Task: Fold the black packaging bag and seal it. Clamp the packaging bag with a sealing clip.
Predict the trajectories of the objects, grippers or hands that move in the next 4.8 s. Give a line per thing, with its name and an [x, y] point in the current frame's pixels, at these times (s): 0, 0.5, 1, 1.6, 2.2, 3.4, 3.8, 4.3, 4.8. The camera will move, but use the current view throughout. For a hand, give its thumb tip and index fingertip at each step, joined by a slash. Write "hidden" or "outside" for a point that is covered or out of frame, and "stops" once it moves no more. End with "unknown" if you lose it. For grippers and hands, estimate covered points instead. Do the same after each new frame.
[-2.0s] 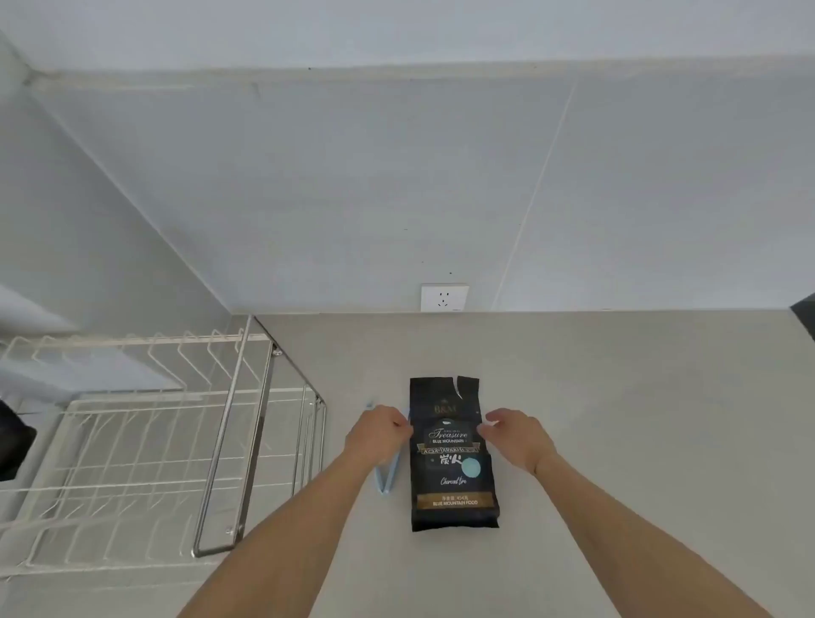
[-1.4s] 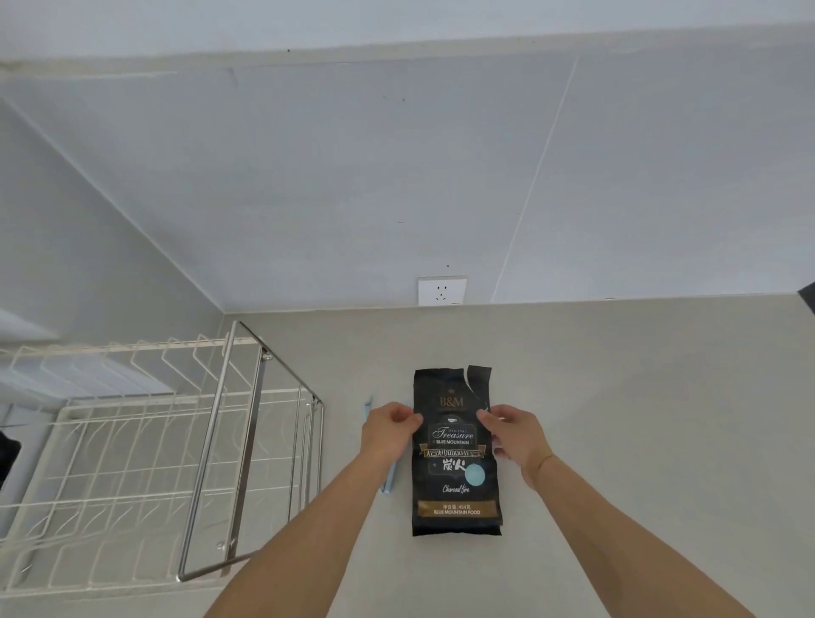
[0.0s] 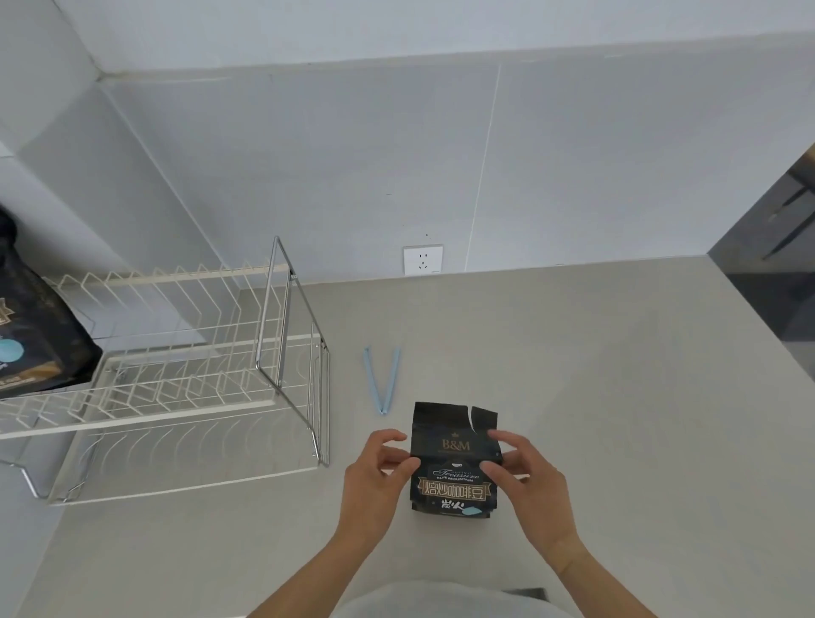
black coffee bag: [455, 469] [453, 485] [456, 491] [456, 490] [454, 487] [454, 473] [454, 468] [454, 471] [453, 475]
light blue sealing clip: [383, 381] [383, 381] [383, 381] [383, 381] [383, 381] [383, 377] [394, 376] [438, 422] [458, 434]
left hand: [414, 459]/[408, 444] [413, 454]/[419, 455] [445, 455]/[452, 451] [452, 456]/[425, 457] [423, 472]/[418, 465] [391, 411]/[382, 399] [379, 401]/[379, 396] [398, 445]/[405, 436] [413, 448]/[413, 435]
right hand: [485, 464]/[488, 438] [483, 466]/[479, 462] [461, 460]/[462, 460] [474, 464]/[488, 469] [473, 484]/[469, 470] [472, 467]/[479, 459] [474, 457]/[476, 446] stops

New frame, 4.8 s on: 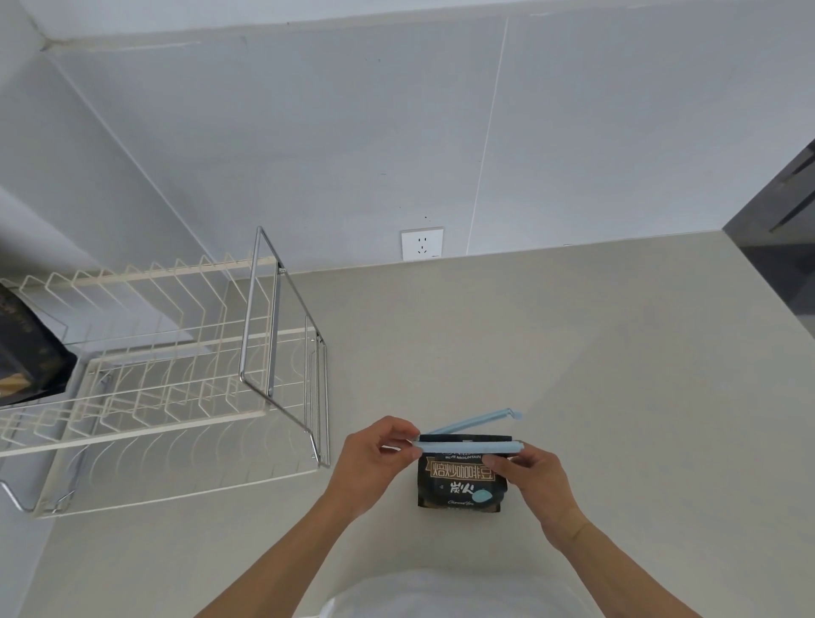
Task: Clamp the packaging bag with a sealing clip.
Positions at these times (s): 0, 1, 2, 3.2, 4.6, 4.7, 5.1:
black coffee bag: [461, 477] [466, 478] [475, 484] [483, 491] [467, 488] [465, 486] [444, 493]
light blue sealing clip: [466, 437] [482, 453] [496, 462] [511, 472] [483, 481] [480, 481] [431, 482]
left hand: [418, 451]/[418, 438] [468, 457]/[468, 425] [480, 464]/[478, 446] [487, 452]/[491, 454] [446, 465]/[449, 453] [431, 469]/[434, 454] [431, 470]/[429, 459]
right hand: [488, 458]/[487, 447] [486, 463]/[487, 453] [508, 461]/[511, 449] [497, 474]/[500, 458] [493, 489]/[495, 463] [484, 481]/[484, 454] [429, 460]/[424, 454]

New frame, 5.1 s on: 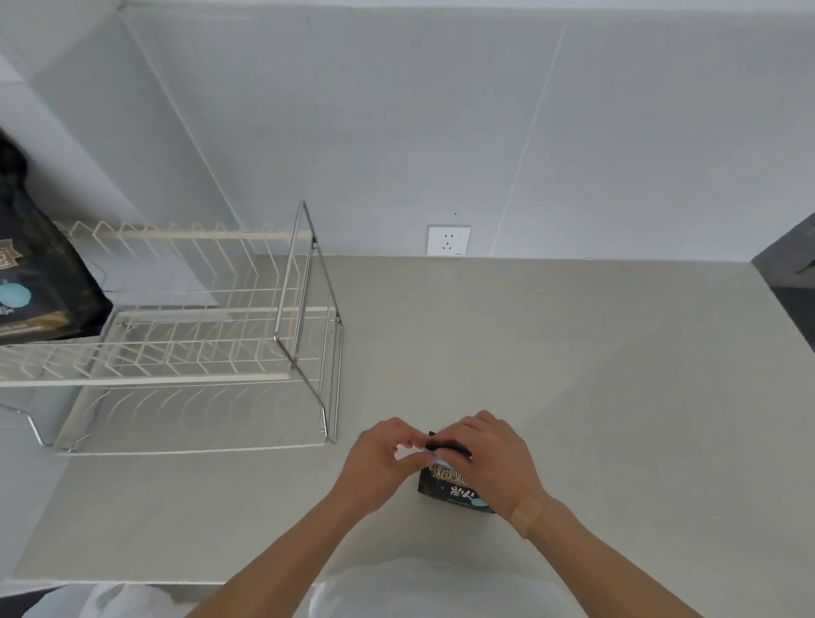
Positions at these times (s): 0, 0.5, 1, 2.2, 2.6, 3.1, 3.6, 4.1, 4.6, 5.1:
black coffee bag: [448, 479] [445, 476] [447, 479] [444, 476] [443, 478] [446, 476] [474, 478] [486, 485] [473, 479] [464, 476]
light blue sealing clip: [441, 463] [442, 461] [439, 466] [437, 465] [435, 469] [438, 467] [485, 471] [505, 476] [493, 474] [471, 470]
left hand: [437, 456]/[437, 444] [438, 456]/[432, 448] [431, 463]/[430, 446] [422, 465]/[423, 451] [425, 469]/[426, 454] [428, 466]/[427, 455] [473, 466]/[479, 443] [501, 462]/[502, 462] [476, 463]/[479, 443] [431, 500]/[432, 437]
right hand: [436, 445]/[433, 439] [441, 447]/[436, 449] [443, 459]/[439, 450] [440, 456]/[438, 447] [438, 457]/[440, 458] [441, 464]/[442, 458] [500, 488]/[505, 459] [494, 480]/[500, 461] [496, 485]/[501, 458] [484, 515]/[493, 460]

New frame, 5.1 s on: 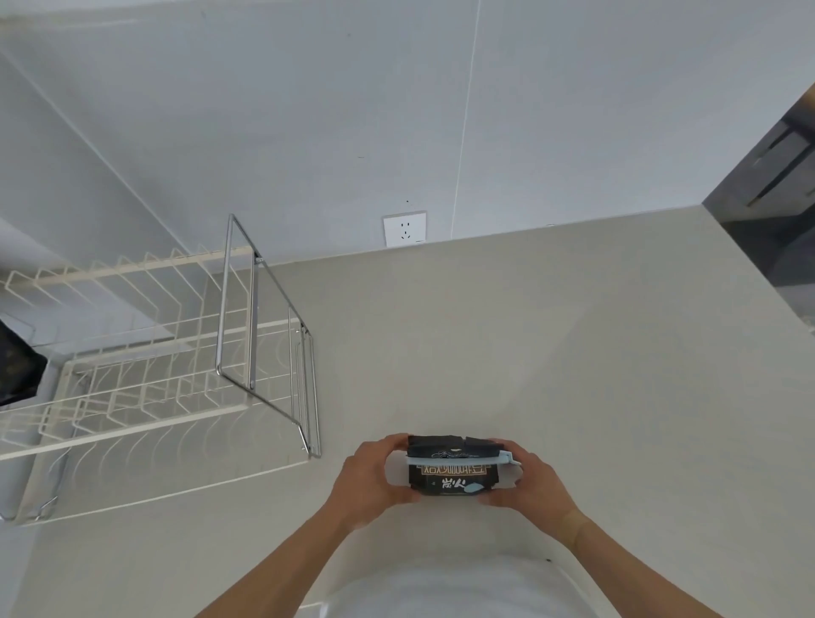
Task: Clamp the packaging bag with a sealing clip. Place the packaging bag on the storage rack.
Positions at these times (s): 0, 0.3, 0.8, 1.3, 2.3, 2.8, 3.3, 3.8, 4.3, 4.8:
black coffee bag: [453, 468] [454, 468] [454, 465] [459, 426] [429, 260] [165, 248] outside [67, 352] [34, 362] [41, 361]
light blue sealing clip: [460, 460] [460, 459] [460, 457] [466, 415] [443, 227] [170, 213] outside [71, 337] [46, 343] [47, 345]
left hand: [423, 497]/[417, 434] [429, 493]/[418, 439] [431, 495]/[420, 439] [432, 456]/[420, 397] [391, 343]/[360, 260] [122, 340]/[92, 256] outside [41, 408]/[15, 340] outside outside
right hand: [478, 502]/[479, 446] [476, 504]/[477, 449] [477, 503]/[478, 451] [486, 457]/[487, 403] [484, 325]/[487, 245] [220, 323]/[244, 238] [27, 363]/[37, 249] [108, 384]/[113, 318] [91, 387]/[90, 326] [91, 386]/[113, 317]

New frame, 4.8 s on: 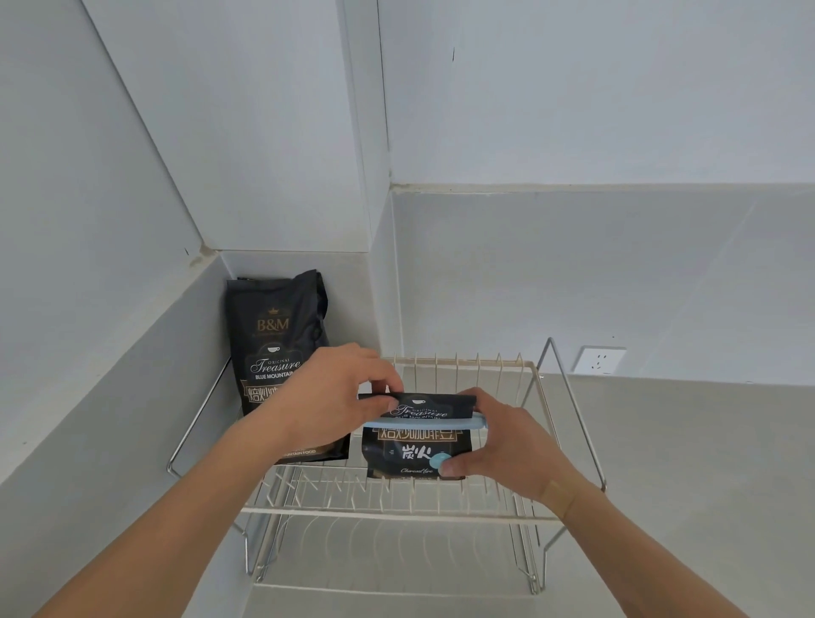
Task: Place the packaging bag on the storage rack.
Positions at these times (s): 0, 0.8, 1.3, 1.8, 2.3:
black coffee bag: [418, 436] [408, 393] [412, 393] stops
light blue sealing clip: [424, 423] [415, 378] [421, 379] [429, 380] [428, 380]
left hand: [397, 400]/[403, 393] [387, 351]/[393, 349] [391, 402]/[401, 350] [390, 405]/[405, 350] [389, 408]/[409, 330]
right hand: [438, 467]/[450, 406] [426, 416]/[444, 374] [435, 424]/[447, 374] [442, 423]/[455, 377] [439, 420]/[456, 368]

